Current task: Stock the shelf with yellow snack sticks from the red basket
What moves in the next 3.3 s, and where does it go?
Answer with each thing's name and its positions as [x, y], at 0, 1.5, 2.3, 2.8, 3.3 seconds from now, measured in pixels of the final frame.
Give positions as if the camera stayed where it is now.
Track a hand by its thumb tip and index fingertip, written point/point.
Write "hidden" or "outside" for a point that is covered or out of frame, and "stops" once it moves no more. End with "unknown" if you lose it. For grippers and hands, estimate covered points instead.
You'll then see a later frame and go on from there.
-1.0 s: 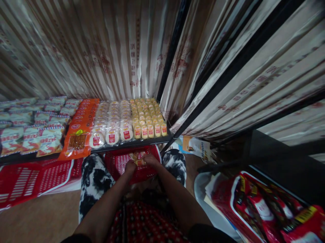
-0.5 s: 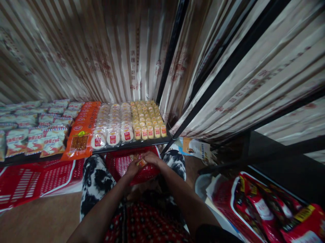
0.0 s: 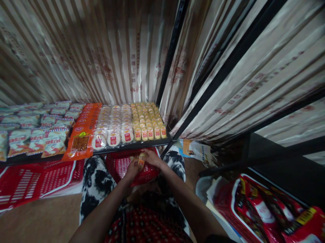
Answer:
yellow snack stick packet: [142, 160] [164, 139] [163, 132] stops
left hand: [143, 165]/[143, 162] [150, 151]/[154, 144] [146, 142]/[147, 133] stops

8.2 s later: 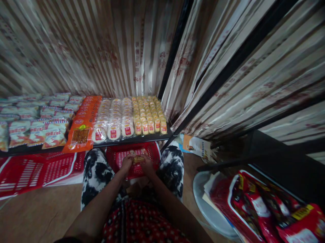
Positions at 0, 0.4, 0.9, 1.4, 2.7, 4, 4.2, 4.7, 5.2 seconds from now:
yellow snack stick packet: [138, 159] [138, 160] [138, 159] [139, 160] [156, 141] [159, 133] [159, 130] [158, 125] [157, 123]
left hand: [134, 160]/[135, 157] [134, 155]/[135, 155] [137, 156]/[136, 154] [138, 157]/[137, 155] [153, 140]/[153, 136] [155, 138]/[158, 133] [155, 139]/[158, 133] [156, 137]/[159, 131] [155, 135]/[158, 129]

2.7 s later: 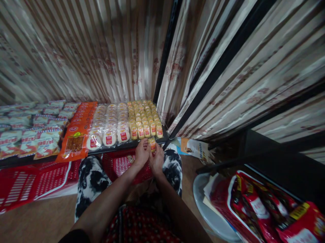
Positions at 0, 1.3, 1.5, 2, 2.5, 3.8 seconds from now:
yellow snack stick packet: [152, 145] [154, 138] [154, 135] [153, 129] stops
left hand: [149, 145]/[149, 140] [151, 142]/[154, 137] [151, 143]/[154, 137] [152, 141]/[155, 134] [151, 140]/[154, 133] [151, 141]/[153, 133]
right hand: [151, 151]/[155, 143] [156, 140]/[156, 137] [160, 138]/[158, 133] [159, 129]/[163, 123] stops

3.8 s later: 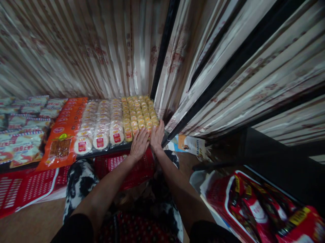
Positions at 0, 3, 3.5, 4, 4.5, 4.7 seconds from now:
left hand: [147, 142]/[150, 134] [131, 161]/[130, 162] [130, 165]/[131, 163] [127, 168]/[129, 167] unknown

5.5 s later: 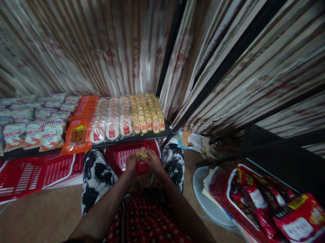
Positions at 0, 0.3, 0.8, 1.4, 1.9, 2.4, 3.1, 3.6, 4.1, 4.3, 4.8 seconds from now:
yellow snack stick packet: [142, 155] [141, 156] [140, 156] [140, 155] [146, 150] [150, 139] [150, 132] [151, 129] [151, 127] [151, 127] [150, 123]
right hand: [144, 158]/[143, 152] [145, 160]/[140, 155] [143, 163]/[138, 158] [142, 162]/[140, 157] [147, 155]/[146, 151] [152, 146]/[151, 140] [152, 139]/[153, 130] [152, 138]/[152, 129] [154, 139]/[152, 130] [157, 132]/[159, 124] [154, 127]/[159, 120]

